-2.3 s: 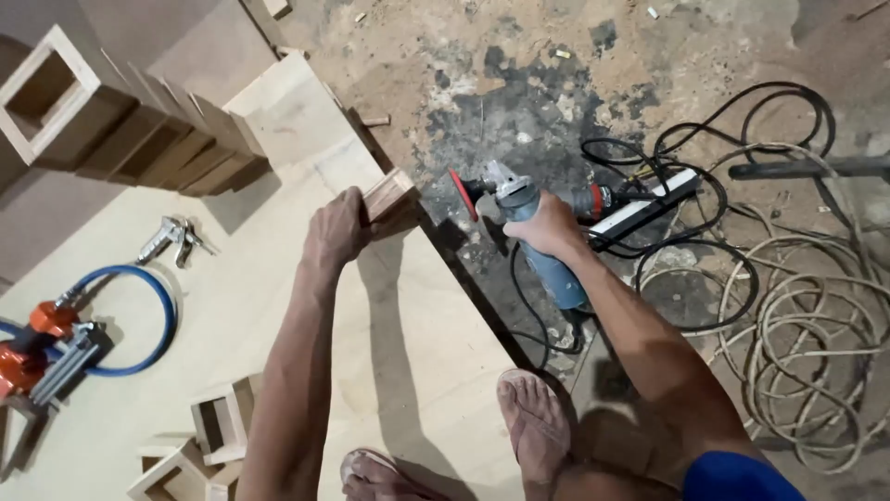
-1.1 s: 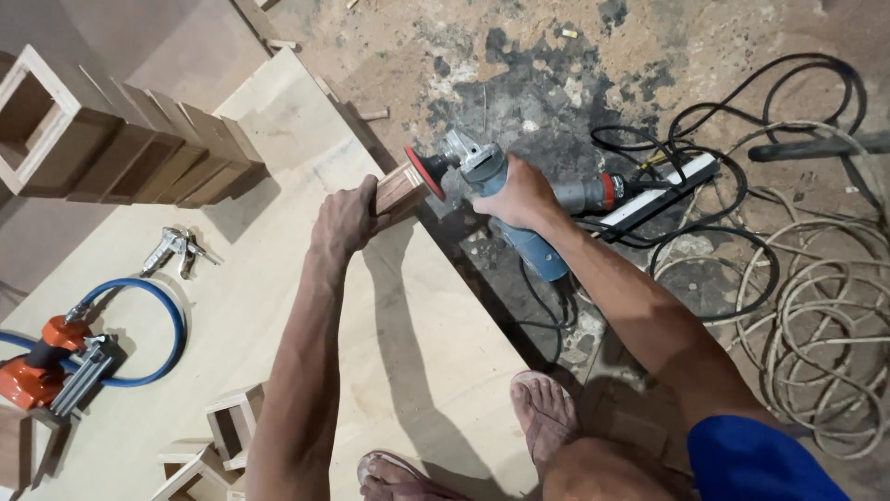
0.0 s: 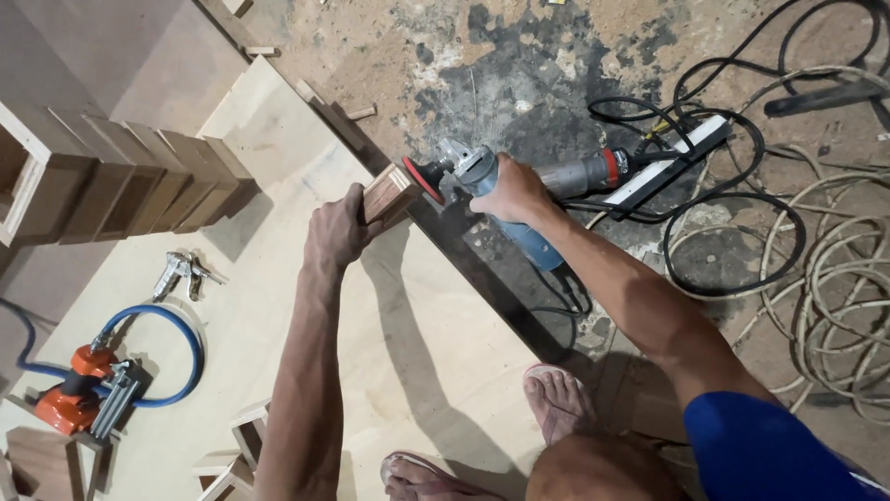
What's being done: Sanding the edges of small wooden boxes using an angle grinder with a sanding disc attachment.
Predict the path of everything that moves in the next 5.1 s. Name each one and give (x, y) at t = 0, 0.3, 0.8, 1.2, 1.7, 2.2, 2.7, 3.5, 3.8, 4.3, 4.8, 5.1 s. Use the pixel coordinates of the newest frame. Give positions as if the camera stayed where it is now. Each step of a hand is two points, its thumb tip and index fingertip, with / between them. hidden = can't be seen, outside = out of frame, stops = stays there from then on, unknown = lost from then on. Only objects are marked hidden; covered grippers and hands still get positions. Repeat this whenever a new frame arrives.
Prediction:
blue angle grinder with red sanding disc: (496, 195) (493, 192) (492, 187) (546, 199) (523, 208) (481, 204) (477, 202) stops
small wooden box: (387, 196) (387, 197) (385, 195) (349, 226) (367, 207) stops
left hand: (385, 228)/(357, 208) (383, 228)/(358, 207) (388, 225)/(359, 211) (355, 248)/(317, 222) (368, 238)/(344, 208) (364, 232)/(342, 213) (363, 235)/(339, 212) (361, 236)/(337, 215) stops
right hand: (465, 205)/(494, 169) (467, 202)/(494, 163) (462, 202)/(491, 158) (512, 207)/(546, 172) (491, 220)/(522, 185) (446, 212)/(477, 171) (447, 214)/(477, 173) (444, 206)/(473, 163) (445, 206)/(473, 173) (450, 211)/(477, 180) (448, 210)/(474, 171) (447, 212)/(471, 172)

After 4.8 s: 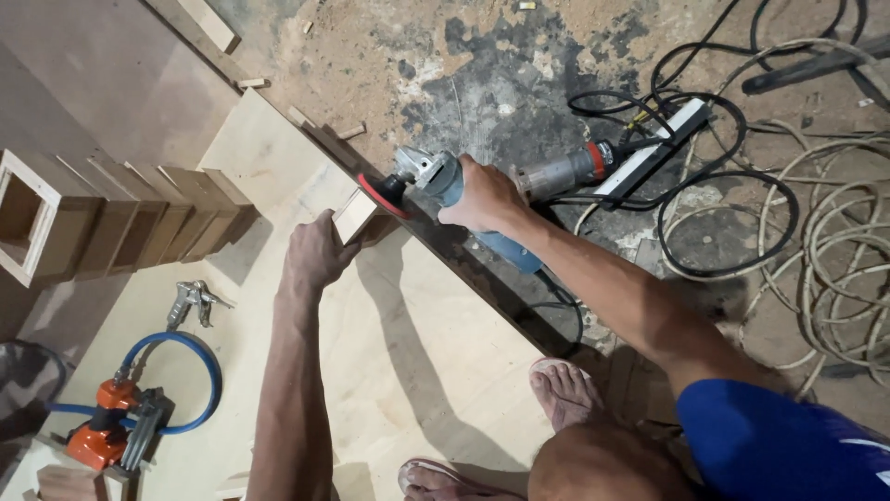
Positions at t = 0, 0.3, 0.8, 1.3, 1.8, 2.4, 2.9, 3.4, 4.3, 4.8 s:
blue angle grinder with red sanding disc: (462, 199) (462, 199) (547, 205) (487, 202) (469, 197) (470, 199) (476, 202) (468, 198) (545, 214) (486, 212)
small wooden box: (357, 217) (355, 217) (346, 258) (365, 216) (364, 216) (365, 219) (364, 219) (363, 217) (350, 208) (350, 228)
left hand: (357, 249)/(332, 235) (356, 245)/(333, 234) (350, 281)/(319, 255) (363, 251)/(339, 232) (363, 250)/(340, 229) (364, 250)/(341, 229) (360, 253)/(343, 229) (361, 253)/(341, 230) (345, 228)/(324, 214) (359, 247)/(337, 228)
right hand: (436, 214)/(459, 175) (435, 216)/(456, 177) (511, 217)/(544, 183) (450, 211)/(476, 172) (440, 211)/(464, 168) (442, 213)/(464, 174) (445, 212)/(468, 178) (439, 210)/(463, 171) (516, 215)/(535, 190) (445, 231)/(473, 188)

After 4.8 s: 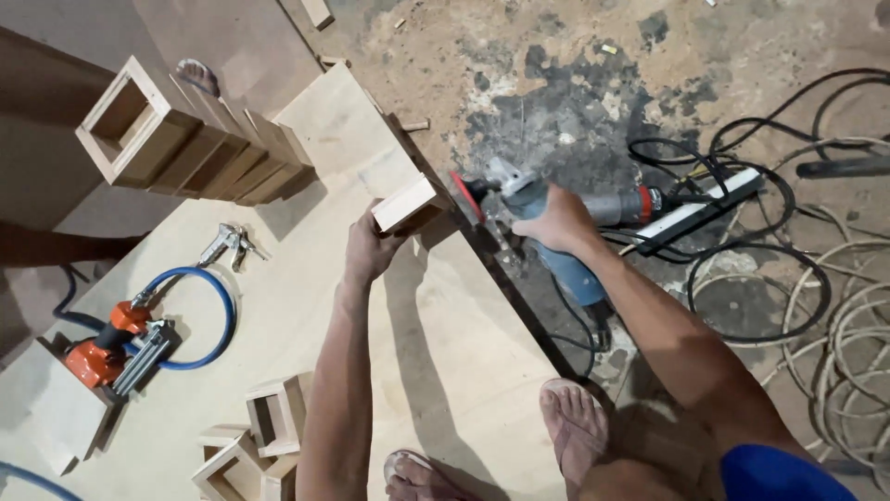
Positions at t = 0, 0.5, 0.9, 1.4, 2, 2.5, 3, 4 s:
blue angle grinder with red sanding disc: (542, 223) (514, 212) (533, 225) (540, 216) (514, 210) (514, 212) (518, 218) (509, 202)
right hand: (501, 231)/(532, 199) (480, 216)/(512, 182) (500, 227)/(528, 198) (503, 220)/(530, 191) (486, 213)/(515, 179) (491, 214)/(515, 186) (493, 222)/(517, 200) (484, 210)/(513, 176)

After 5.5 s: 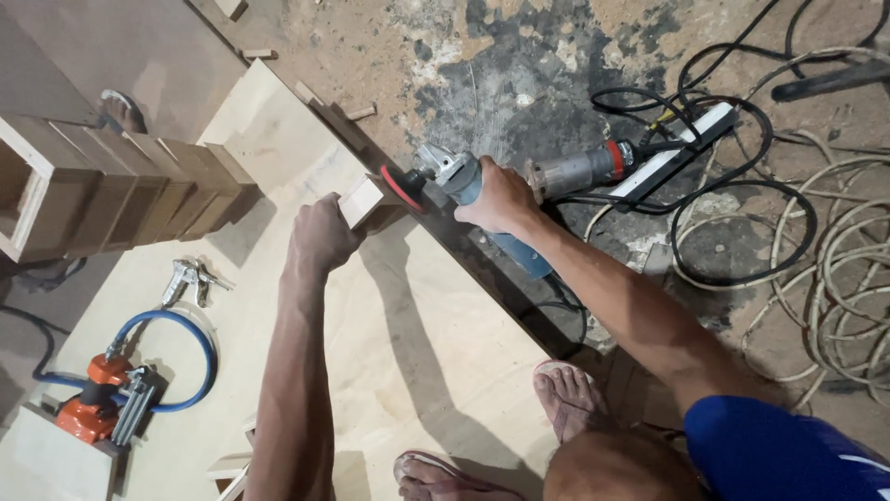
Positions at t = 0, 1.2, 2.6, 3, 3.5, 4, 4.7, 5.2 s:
blue angle grinder with red sanding disc: (480, 199) (476, 195) (471, 190) (480, 195) (496, 199) (491, 196) (469, 189) (565, 232)
small wooden box: (364, 205) (363, 204) (356, 206) (355, 207) (362, 206) (361, 206) (362, 202) (343, 252)
left hand: (368, 228)/(344, 213) (370, 227)/(343, 213) (371, 226)/(341, 214) (369, 229)/(343, 214) (368, 227)/(340, 214) (368, 227)/(341, 214) (369, 228)/(343, 214) (347, 300)/(266, 262)
right hand: (456, 211)/(479, 175) (450, 205)/(471, 170) (444, 203)/(464, 166) (461, 206)/(480, 171) (473, 209)/(494, 181) (468, 210)/(492, 178) (441, 206)/(468, 163) (526, 234)/(555, 204)

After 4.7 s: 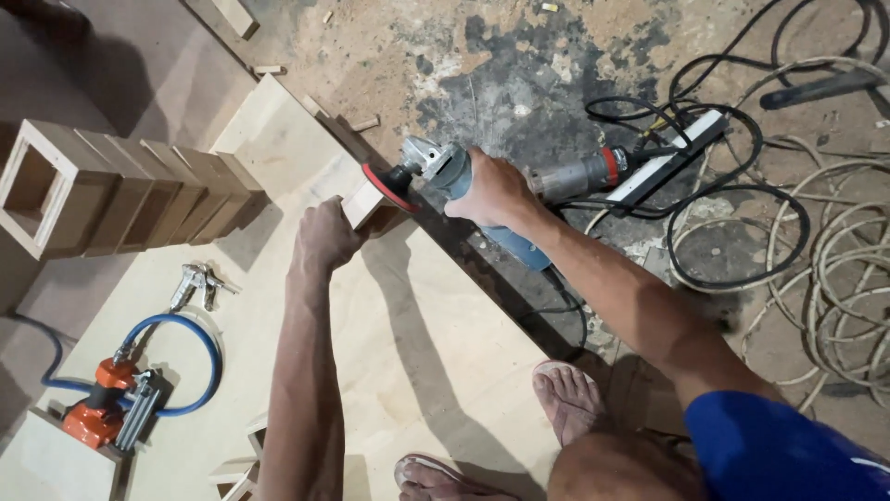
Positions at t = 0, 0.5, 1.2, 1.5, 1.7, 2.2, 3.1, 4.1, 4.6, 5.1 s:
blue angle grinder with red sanding disc: (469, 191) (562, 232) (586, 254) (581, 269) (582, 266) (542, 220) (449, 198) (497, 185) (470, 194) (468, 192)
small wooden box: (366, 207) (347, 257) (347, 257) (352, 259) (349, 251) (370, 196) stops
left hand: (372, 229)/(347, 216) (351, 298)/(273, 262) (344, 315)/(284, 294) (339, 308)/(291, 292) (319, 309)/(303, 299) (358, 235)/(331, 215) (354, 231)/(327, 219) (362, 224)/(335, 212) stops
right hand: (442, 206)/(467, 166) (524, 234)/(552, 206) (558, 249)/(569, 244) (551, 266)/(564, 261) (550, 265)/(562, 257) (512, 226)/(547, 200) (416, 218)/(440, 175) (462, 198)/(490, 157) (437, 207)/(463, 172) (435, 207)/(460, 167)

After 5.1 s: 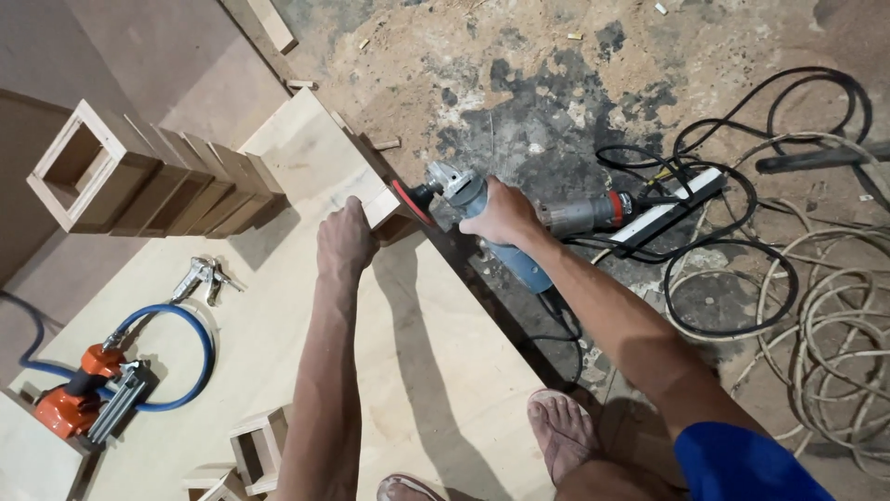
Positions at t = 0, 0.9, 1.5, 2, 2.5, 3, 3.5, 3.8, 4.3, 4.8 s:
blue angle grinder with red sanding disc: (487, 216) (581, 267) (588, 279) (584, 283) (570, 181) (603, 189) (560, 268) (566, 279) (499, 233) (477, 219)
small wooden box: (384, 213) (339, 264) (346, 306) outside outside stops
small wooden box: (85, 167) (85, 167) hidden hidden hidden hidden (347, 215) (361, 221) (369, 209) (378, 203)
left hand: (378, 239)/(355, 221) (328, 287)/(296, 267) (319, 354)/(285, 335) outside (124, 279)/(35, 266) (390, 202)/(370, 166) (336, 231)/(306, 212) (371, 235)/(329, 215) (356, 222)/(339, 202) (370, 223)/(348, 204)
right hand: (455, 226)/(481, 192) (550, 271)/(576, 247) (560, 277)/(570, 270) (554, 275)/(558, 260) (521, 186)/(559, 164) (560, 190)/(571, 169) (526, 267)/(551, 250) (532, 275)/(565, 255) (469, 235)/(494, 209) (448, 220)/(471, 190)

